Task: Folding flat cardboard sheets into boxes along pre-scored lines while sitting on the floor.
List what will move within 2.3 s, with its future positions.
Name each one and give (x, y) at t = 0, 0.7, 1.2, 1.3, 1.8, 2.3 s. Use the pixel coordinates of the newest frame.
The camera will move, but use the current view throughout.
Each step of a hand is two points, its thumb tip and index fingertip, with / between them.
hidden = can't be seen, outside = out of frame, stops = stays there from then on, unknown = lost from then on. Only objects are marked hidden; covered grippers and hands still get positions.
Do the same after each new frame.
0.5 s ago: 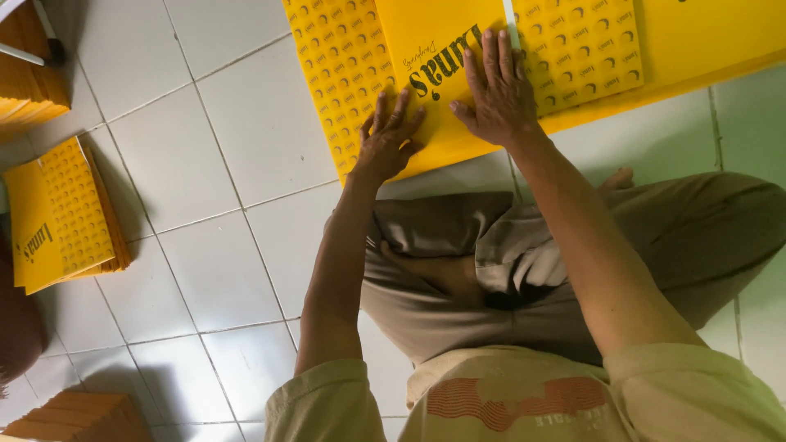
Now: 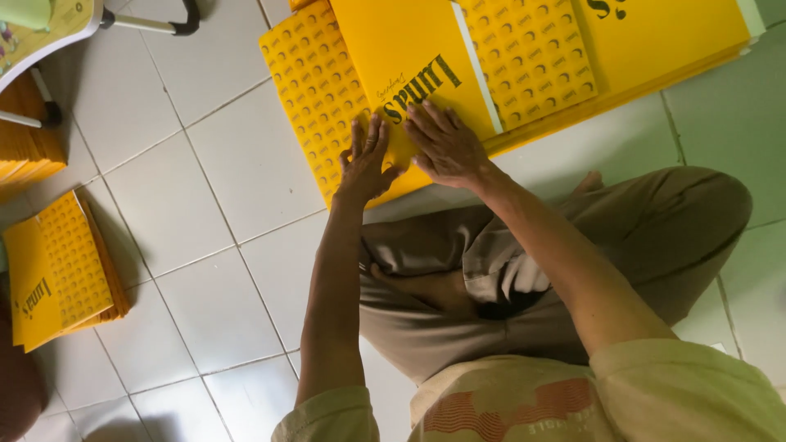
yellow Luna's cardboard sheet with patterned flaps: (418, 64) (408, 44) (415, 53) (419, 50) (416, 53) (408, 48)
left hand: (402, 169)/(383, 126) (396, 173)/(374, 78) (437, 144)/(395, 90) (439, 133)/(398, 91) (441, 133)/(402, 93) (457, 128)/(409, 97)
right hand: (415, 154)/(406, 119) (444, 77)/(442, 20) (523, 122)/(514, 66) (532, 104)/(526, 59) (524, 127)/(517, 90) (463, 119)/(466, 78)

